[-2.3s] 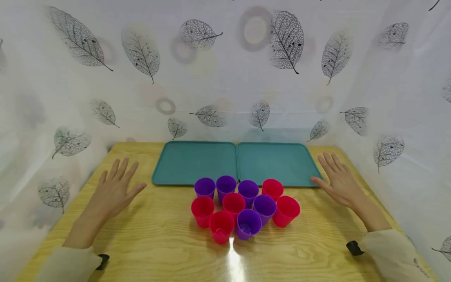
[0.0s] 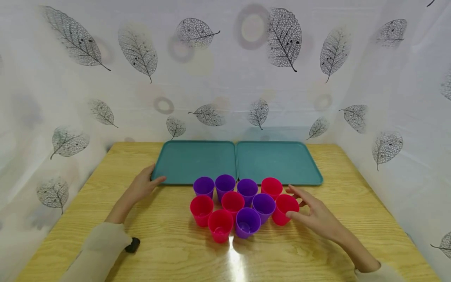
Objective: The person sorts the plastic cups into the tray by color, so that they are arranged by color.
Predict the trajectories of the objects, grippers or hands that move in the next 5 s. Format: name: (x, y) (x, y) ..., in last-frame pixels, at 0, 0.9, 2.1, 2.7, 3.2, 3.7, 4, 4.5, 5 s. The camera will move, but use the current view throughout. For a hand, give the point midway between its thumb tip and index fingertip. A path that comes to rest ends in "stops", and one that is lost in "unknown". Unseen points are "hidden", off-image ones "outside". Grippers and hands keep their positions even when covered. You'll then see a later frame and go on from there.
red plastic cup: (285, 209) (285, 209) (289, 210) (297, 171) (274, 146) (245, 132) (229, 132) (202, 135) (189, 145)
right hand: (287, 199) (283, 205) (287, 206) (298, 167) (276, 142) (245, 127) (227, 128) (199, 132) (187, 142)

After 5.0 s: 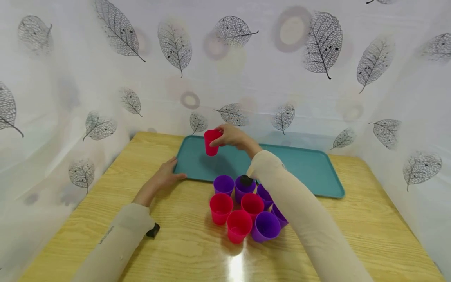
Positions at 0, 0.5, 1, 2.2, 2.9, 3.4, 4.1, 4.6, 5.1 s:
red plastic cup: (212, 143) (209, 151) stops
red plastic cup: (295, 195) (295, 195) (295, 195) (295, 195) (295, 195) (295, 195) (295, 195) (295, 196) (305, 189)
right hand: (211, 139) (207, 146) (206, 147) (282, 133) (306, 172) (300, 189) (294, 193) (293, 195) (305, 183)

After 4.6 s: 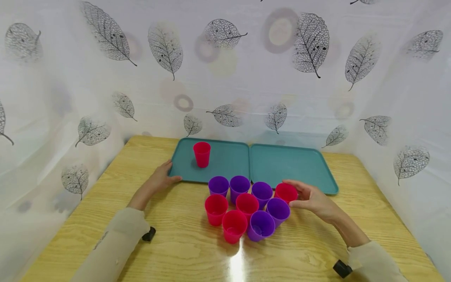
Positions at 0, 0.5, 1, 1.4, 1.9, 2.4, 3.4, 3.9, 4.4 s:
red plastic cup: (285, 193) (295, 186) (291, 162) (276, 153) (253, 141) (238, 135) (220, 139) (218, 144) (218, 147)
right hand: (287, 193) (298, 181) (296, 157) (279, 146) (255, 134) (239, 128) (220, 131) (217, 138) (217, 141)

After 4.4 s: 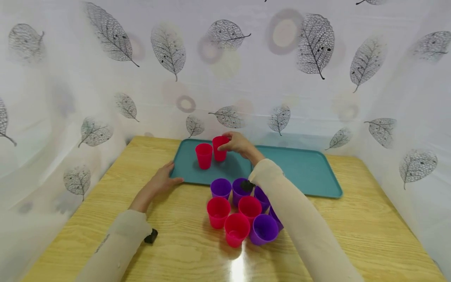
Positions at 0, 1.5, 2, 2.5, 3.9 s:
right hand: (219, 143) (238, 134) (243, 159) (246, 184) (242, 221)

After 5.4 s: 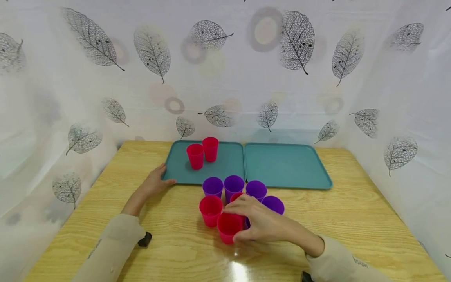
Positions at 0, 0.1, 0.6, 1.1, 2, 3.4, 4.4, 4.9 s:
red plastic cup: (229, 226) (230, 226) (234, 208) (245, 168) (247, 129) (235, 132) (234, 143) (234, 145)
right hand: (227, 226) (227, 225) (233, 206) (246, 164) (248, 120) (234, 124) (232, 135) (232, 138)

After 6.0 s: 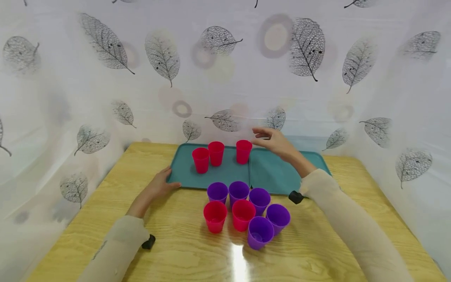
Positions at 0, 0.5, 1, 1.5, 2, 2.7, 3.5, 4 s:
right hand: (252, 135) (256, 148) (255, 171) (253, 187) (240, 201) (239, 206) (242, 206) (240, 211)

